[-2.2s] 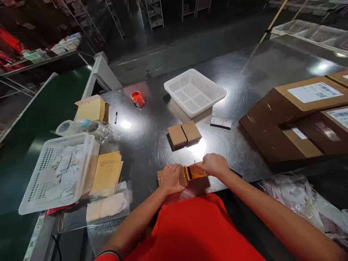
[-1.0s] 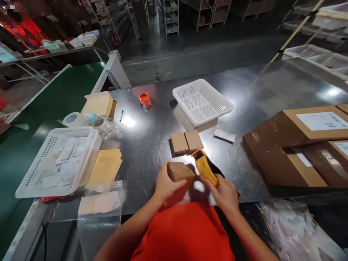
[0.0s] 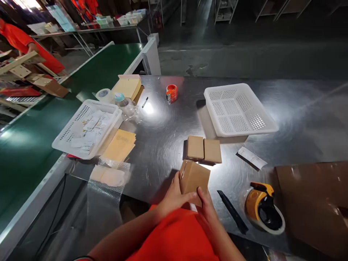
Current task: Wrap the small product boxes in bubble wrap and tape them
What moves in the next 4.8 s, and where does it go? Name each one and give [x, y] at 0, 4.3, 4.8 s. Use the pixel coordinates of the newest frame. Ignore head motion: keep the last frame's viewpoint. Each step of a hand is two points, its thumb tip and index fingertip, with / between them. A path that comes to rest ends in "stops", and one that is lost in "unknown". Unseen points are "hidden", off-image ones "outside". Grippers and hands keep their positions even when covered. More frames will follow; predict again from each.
small brown cardboard box: [194, 182] hidden [168, 161]

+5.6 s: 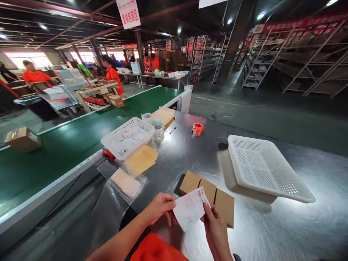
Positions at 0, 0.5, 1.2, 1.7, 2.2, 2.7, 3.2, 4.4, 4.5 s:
white shipping label strip: [191, 207] [189, 202] [184, 208] [182, 202] [180, 190] [176, 177] [163, 164] [194, 215] [194, 214]
white barcode label: hidden hidden hidden [181, 174] [185, 163] [175, 141] [151, 117] [215, 190] [213, 190]
white barcode label: hidden hidden hidden [183, 211] [177, 201] [177, 180] [161, 152] [187, 228] [188, 228]
white barcode label: hidden hidden hidden hidden hidden [177, 213] [169, 183] hidden hidden
left hand: [178, 203]/[177, 208] [177, 200]/[172, 204] [164, 173]/[164, 173] [184, 183]/[184, 183] [184, 175]/[187, 180] [172, 150]/[174, 155] [149, 123]/[150, 126] [200, 209]/[202, 218] [201, 210]/[202, 218]
right hand: [204, 202]/[202, 204] [194, 203]/[194, 214] [189, 216]/[188, 216] [189, 213]/[191, 200] [188, 206]/[198, 190] [178, 208]/[175, 197] [178, 215]/[175, 222] [218, 190]/[222, 185] [219, 192]/[232, 185]

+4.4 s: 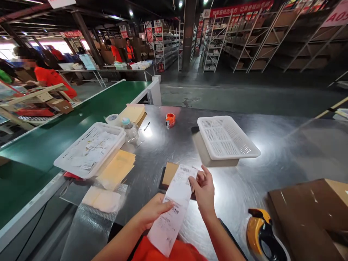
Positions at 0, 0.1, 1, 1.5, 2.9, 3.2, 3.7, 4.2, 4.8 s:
white shipping label strip: [173, 209] [173, 209] [160, 195] [157, 191] [161, 195] [164, 196] [171, 192] [182, 212] [187, 210]
white barcode label: [182, 182] [181, 182] [228, 179] [206, 184] hidden hidden [205, 183] stops
white barcode label: [167, 225] [168, 225] hidden hidden hidden hidden [173, 194] [183, 208] [188, 207]
right hand: [191, 175]/[195, 168] [193, 177]/[203, 166] [235, 185]/[229, 185] [210, 197]/[203, 191] [193, 181]/[195, 171] [194, 178]/[198, 169] [175, 218]/[177, 198] [184, 209]/[186, 201] [191, 188]/[190, 192]

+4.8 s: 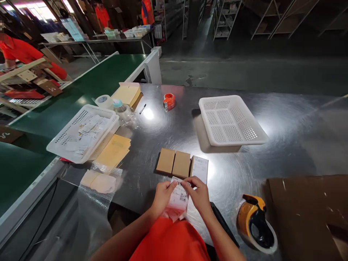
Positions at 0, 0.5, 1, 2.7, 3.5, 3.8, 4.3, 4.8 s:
white shipping label strip: [177, 199] [180, 186] [180, 185] [167, 187] [160, 185] [160, 186] [162, 191] [145, 212]
white barcode label: [178, 197] [181, 164] [181, 163] [184, 163] stops
white barcode label: hidden [181, 189] [180, 188] [169, 183] [166, 161] stops
right hand: [184, 178]/[183, 181] [185, 151]/[184, 155] [186, 151]/[185, 154] [170, 175]/[172, 176] [170, 147]/[170, 151] [171, 147]/[170, 151] [171, 147]/[172, 149] [163, 152]/[167, 146]

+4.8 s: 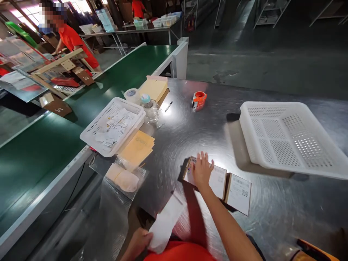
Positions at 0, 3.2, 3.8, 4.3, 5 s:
white shipping label strip: [166, 223] hidden hidden hidden outside

